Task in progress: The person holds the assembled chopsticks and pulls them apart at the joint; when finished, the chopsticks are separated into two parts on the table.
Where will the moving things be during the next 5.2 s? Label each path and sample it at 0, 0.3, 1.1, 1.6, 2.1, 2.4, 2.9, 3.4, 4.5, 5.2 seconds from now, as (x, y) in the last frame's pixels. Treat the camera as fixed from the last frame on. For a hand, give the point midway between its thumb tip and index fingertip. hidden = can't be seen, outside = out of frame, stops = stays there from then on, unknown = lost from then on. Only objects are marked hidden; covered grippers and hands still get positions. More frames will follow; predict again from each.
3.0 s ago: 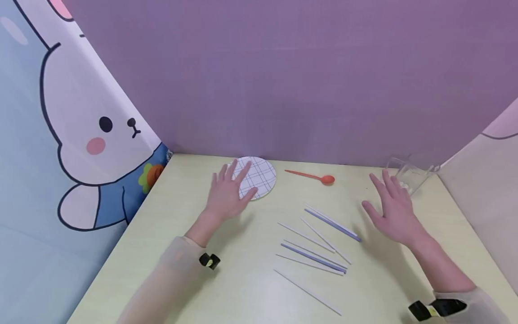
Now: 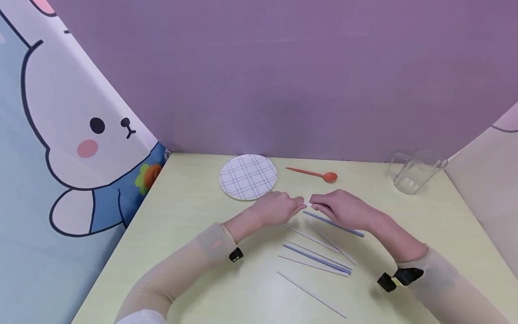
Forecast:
white chopstick, thin half: (304, 204) (305, 205) (303, 204) (306, 199) (306, 204) (307, 202) (307, 204) (269, 192) (272, 215) (273, 207)
white chopstick, thick half: (312, 204) (312, 205) (311, 205) (314, 200) (313, 206) (313, 203) (314, 204) (360, 178) (351, 213) (352, 213)
left hand: (297, 210) (297, 210) (295, 209) (299, 205) (299, 211) (300, 209) (300, 210) (266, 199) (271, 217) (273, 208)
right hand: (314, 212) (315, 214) (315, 212) (314, 208) (316, 213) (316, 211) (315, 212) (355, 186) (351, 214) (352, 215)

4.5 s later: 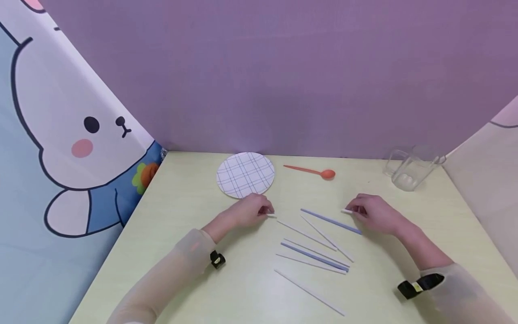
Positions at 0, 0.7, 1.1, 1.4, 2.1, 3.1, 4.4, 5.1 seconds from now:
blue chopstick, thin half: (316, 215) (316, 215) (316, 215) (317, 215) (312, 215) (292, 208) (265, 209) (265, 214)
blue chopstick, thick half: (346, 227) (346, 227) (346, 227) (333, 222) (328, 220) (310, 208) (338, 205) (348, 213)
left hand: (268, 215) (271, 207) (297, 203) (312, 213) (308, 215) (292, 211) (268, 210) (264, 215)
right hand: (349, 213) (350, 213) (339, 215) (335, 223) (328, 221) (309, 210) (332, 206) (346, 215)

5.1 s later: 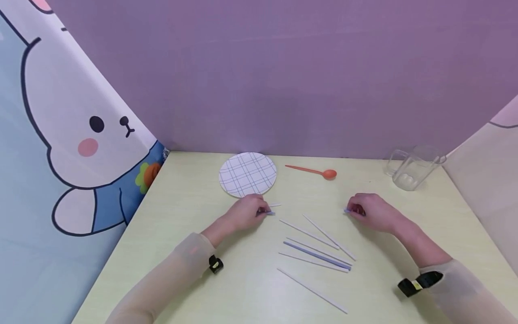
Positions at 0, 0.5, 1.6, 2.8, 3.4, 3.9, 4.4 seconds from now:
white chopstick, thin half: (317, 228) (317, 228) (317, 227) (307, 205) (307, 205) (305, 203) (305, 197)
white chopstick, thick half: (343, 250) (343, 250) (332, 237) (314, 205) (313, 205) (312, 204) (310, 197)
left hand: (266, 214) (272, 210) (308, 222) (308, 208) (306, 208) (304, 206) (298, 203)
right hand: (348, 215) (349, 217) (336, 239) (311, 212) (313, 213) (311, 212) (314, 206)

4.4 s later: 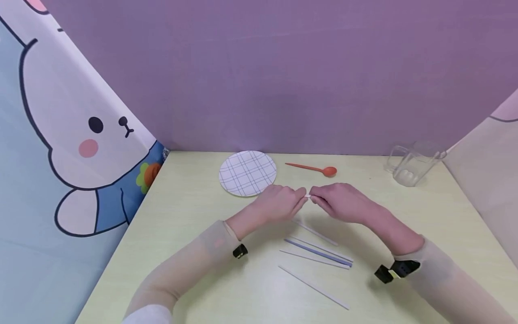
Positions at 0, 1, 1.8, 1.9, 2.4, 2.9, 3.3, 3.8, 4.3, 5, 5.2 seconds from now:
white chopstick, thin half: (305, 195) (266, 186) (266, 207) (264, 208) (267, 215) (261, 214) (257, 214) (252, 213) (252, 213) hidden hidden
white chopstick, thick half: (311, 195) (362, 179) (364, 208) (360, 210) (351, 219) (346, 224) hidden hidden hidden hidden hidden
white chopstick, thin half: (299, 223) (299, 223) (299, 223) (299, 223) (299, 223) (299, 223) (299, 223) (300, 224) (303, 225) (308, 199) (309, 201)
white chopstick, thick half: (324, 238) (324, 238) (324, 238) (324, 238) (324, 238) (324, 238) (324, 238) (312, 231) (314, 227) (316, 198) (314, 200)
left hand: (299, 201) (264, 196) (265, 210) (264, 211) (264, 215) (275, 215) (290, 217) (298, 223) (298, 222) (299, 202) (298, 204)
right hand: (315, 204) (356, 187) (357, 210) (355, 211) (349, 221) (344, 222) (325, 226) (313, 234) (316, 228) (311, 206) (312, 208)

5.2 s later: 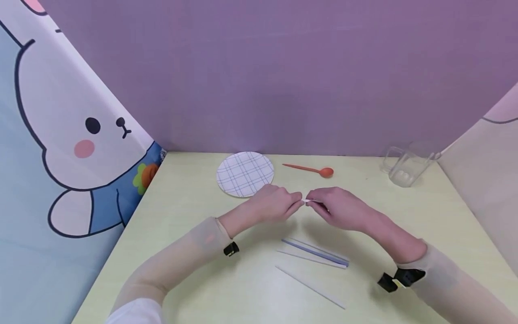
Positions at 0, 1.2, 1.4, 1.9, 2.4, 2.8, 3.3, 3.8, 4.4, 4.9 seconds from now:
white chopstick, thin half: (301, 201) (301, 204) (301, 205) (301, 204) (298, 206) (296, 207) stops
white chopstick, thick half: (311, 201) (307, 204) (307, 206) (308, 205) (305, 207) (304, 208) stops
left hand: (294, 205) (292, 208) (292, 209) (292, 209) (289, 211) (288, 212) stops

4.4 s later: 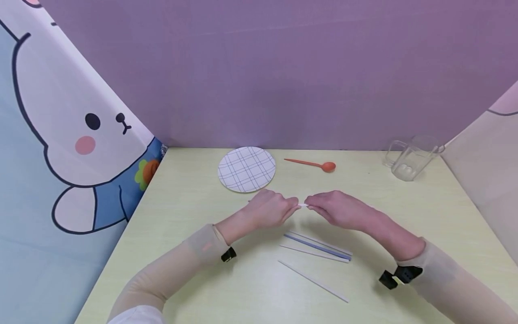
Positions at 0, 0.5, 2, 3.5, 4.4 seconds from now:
white chopstick, thin half: (299, 205) (300, 207) (307, 204) (265, 194) (261, 215)
white chopstick, thick half: (307, 206) (307, 208) (312, 204) (359, 173) (350, 213)
left hand: (291, 209) (291, 212) (299, 209) (260, 198) (261, 216)
right hand: (308, 212) (309, 213) (317, 211) (356, 180) (350, 213)

